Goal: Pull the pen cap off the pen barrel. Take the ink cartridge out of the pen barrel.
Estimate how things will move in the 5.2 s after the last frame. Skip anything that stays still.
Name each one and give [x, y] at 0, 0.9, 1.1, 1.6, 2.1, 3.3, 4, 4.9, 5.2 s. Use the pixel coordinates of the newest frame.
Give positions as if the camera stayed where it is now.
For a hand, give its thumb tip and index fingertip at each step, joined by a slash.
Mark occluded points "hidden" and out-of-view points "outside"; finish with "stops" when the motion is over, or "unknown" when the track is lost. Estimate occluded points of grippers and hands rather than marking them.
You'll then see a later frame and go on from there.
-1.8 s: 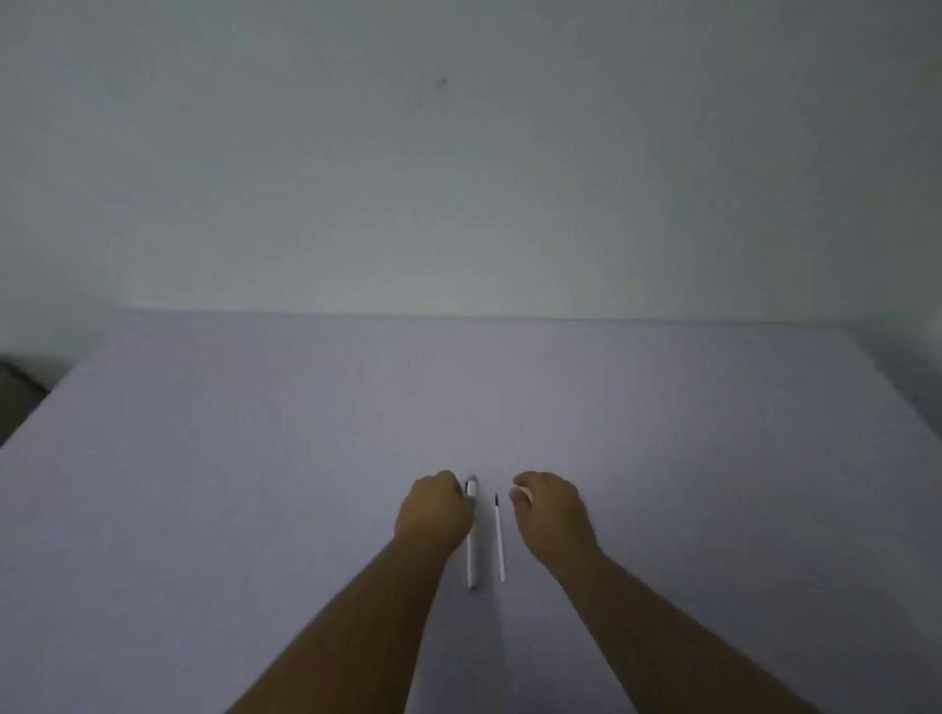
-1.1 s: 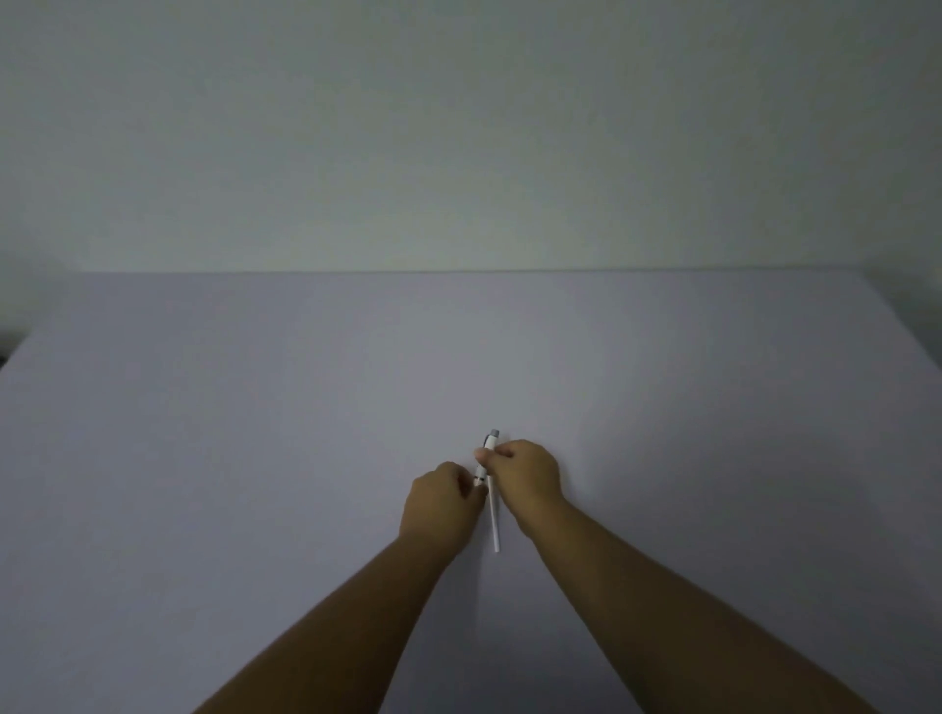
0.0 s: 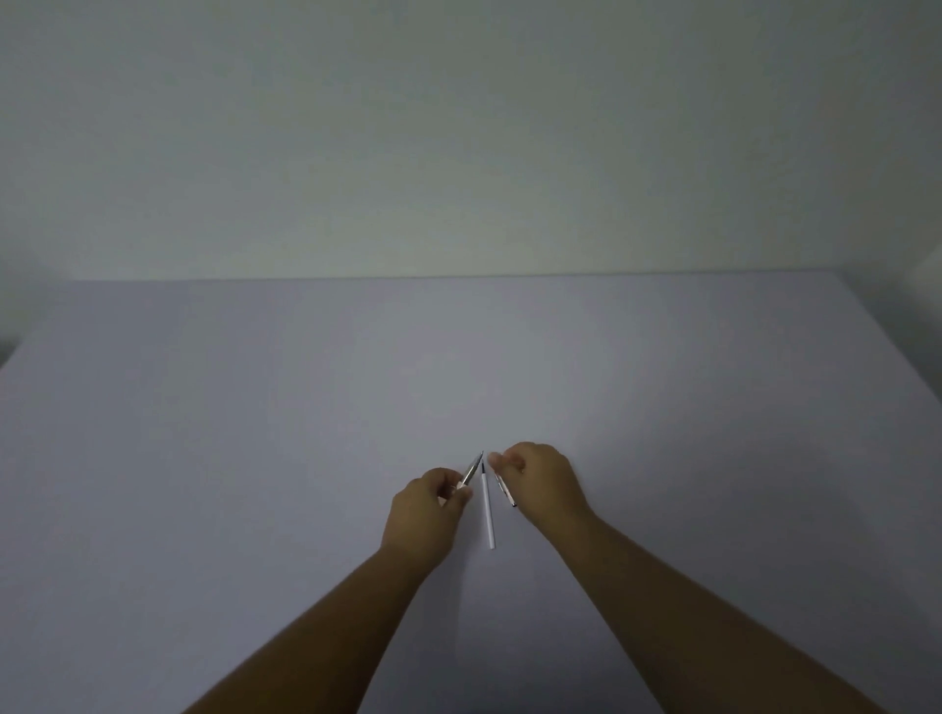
white pen barrel: [455, 493] [470, 490] [470, 491] [469, 493] [469, 493] [470, 493] [458, 506] [470, 509] [466, 511]
silver pen grip section: [471, 471] [496, 480] [496, 486] [495, 502] [491, 510] [507, 491] [509, 515] [504, 533] [504, 533]
clear ink cartridge with yellow band: hidden hidden hidden hidden hidden hidden [474, 483] [488, 491] [536, 495]
left hand: [462, 481]/[462, 481] [469, 483]/[474, 502] [472, 483]/[475, 501] [469, 486]/[471, 499] [469, 487]/[470, 497] [469, 491]/[474, 500] [462, 505]/[472, 493] [478, 506]/[484, 492] [466, 512]/[470, 493]
right hand: [491, 454]/[503, 472] [482, 459]/[478, 460] [484, 463]/[481, 463] [483, 459]/[484, 468] [484, 453]/[482, 463] [499, 458]/[486, 443] [513, 507]/[507, 497] [488, 470]/[485, 481] [539, 470]/[536, 487]

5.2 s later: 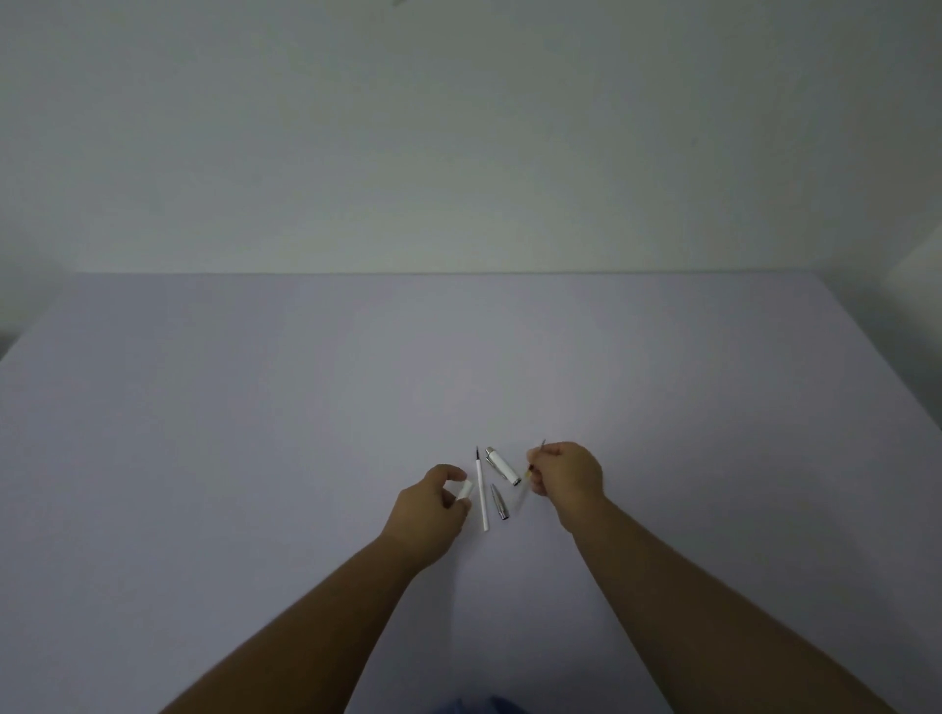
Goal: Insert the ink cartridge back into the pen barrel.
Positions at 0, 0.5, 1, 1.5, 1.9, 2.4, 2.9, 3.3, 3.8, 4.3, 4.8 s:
silver pen grip section: [499, 504] [499, 504] [499, 504] [499, 504] [499, 504] [499, 504] [499, 504] [493, 488] [495, 432] [488, 444] [479, 460]
white ink cartridge with black tip: [480, 489] [480, 489] [480, 489] [473, 453] [485, 441] [480, 459] [477, 463] [465, 465] [473, 465] [474, 466] hidden
clear ink cartridge with yellow band: [528, 477] [525, 498] hidden hidden hidden hidden [525, 511] stops
left hand: [461, 495]/[465, 477] [466, 504]/[464, 499] [453, 498]/[446, 495] [446, 499]/[440, 494] [460, 497]/[454, 492] [467, 491]/[461, 492] [468, 493]/[463, 491] [457, 491]/[461, 468] [462, 492]/[468, 470] [466, 488]/[471, 467] [468, 483]/[467, 478]
right hand: [532, 456]/[529, 472] [522, 471]/[530, 479] [493, 459]/[497, 468] [477, 437]/[477, 449] [497, 428]/[489, 441] [486, 450]/[482, 461] [488, 434]/[487, 453] [506, 476]/[508, 480] [503, 413]/[498, 420] [491, 425]/[489, 428] [468, 439]/[481, 453]

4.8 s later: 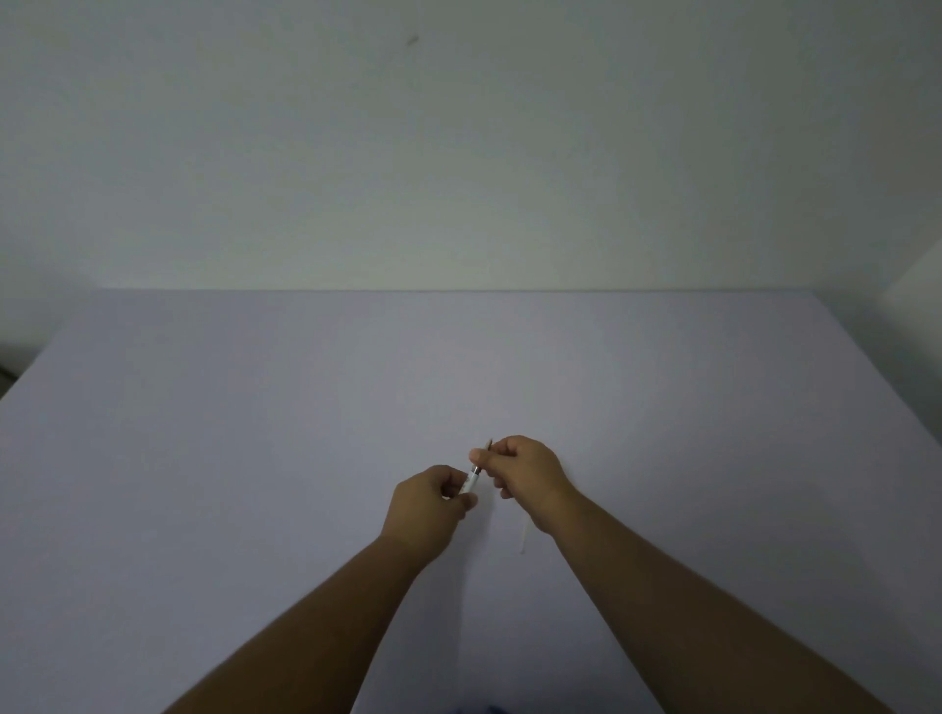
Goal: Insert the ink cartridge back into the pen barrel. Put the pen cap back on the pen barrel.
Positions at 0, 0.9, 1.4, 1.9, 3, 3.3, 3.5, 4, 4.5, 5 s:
white pen cap with clip: [504, 474] [504, 474] [504, 474] [504, 474] [504, 474] [504, 474] [504, 474] [497, 421] [482, 435] [480, 448]
silver pen grip section: [481, 461] [484, 466] [486, 463] [491, 473] [496, 467] [479, 451] [473, 443] [468, 437] [475, 451] hidden
right hand: [472, 449]/[484, 464] [472, 448]/[482, 463] [474, 450]/[474, 460] [474, 445]/[489, 466] [483, 460]/[486, 465] [520, 424]/[515, 426] [522, 459]/[516, 461] [498, 416]/[496, 424] [482, 432]/[481, 438] [476, 447]/[473, 454]

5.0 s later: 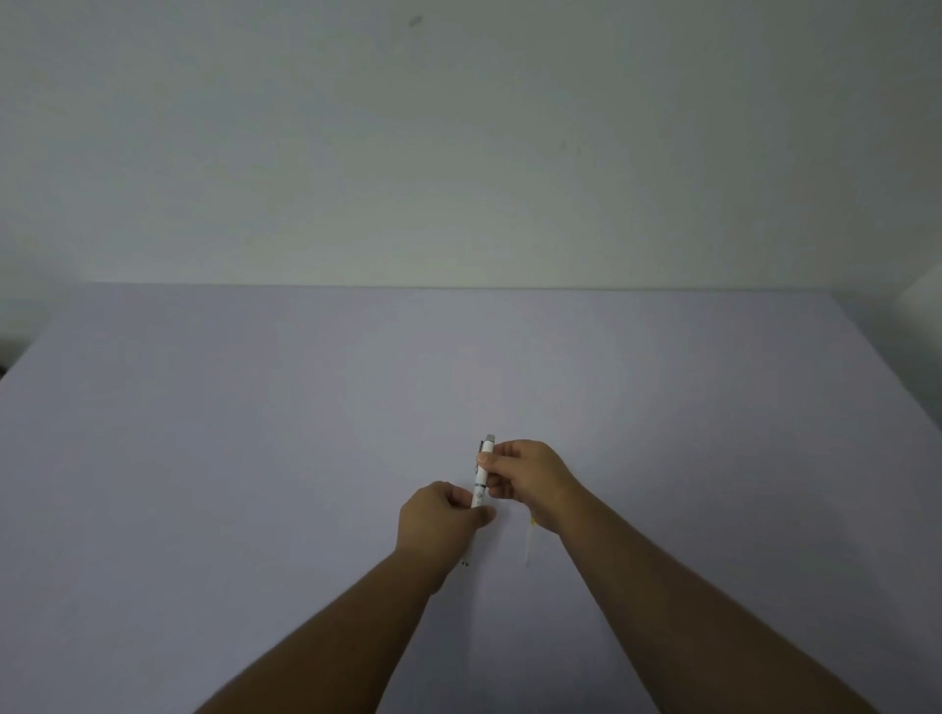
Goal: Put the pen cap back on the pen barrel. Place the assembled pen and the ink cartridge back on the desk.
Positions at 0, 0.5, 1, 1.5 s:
white pen barrel: [477, 504] [458, 513] [466, 516] [470, 518]
white pen cap with clip: [484, 461] [463, 469] [469, 475] [468, 476]
clear ink cartridge with yellow band: [530, 533] [530, 533] [503, 505] [494, 512]
left hand: [490, 506]/[477, 509] [478, 512]/[456, 515] [482, 517]/[463, 519] [482, 517]/[464, 521]
right hand: [480, 457]/[477, 463] [534, 488]/[538, 490] [510, 500]/[510, 498] [497, 501]/[496, 497]

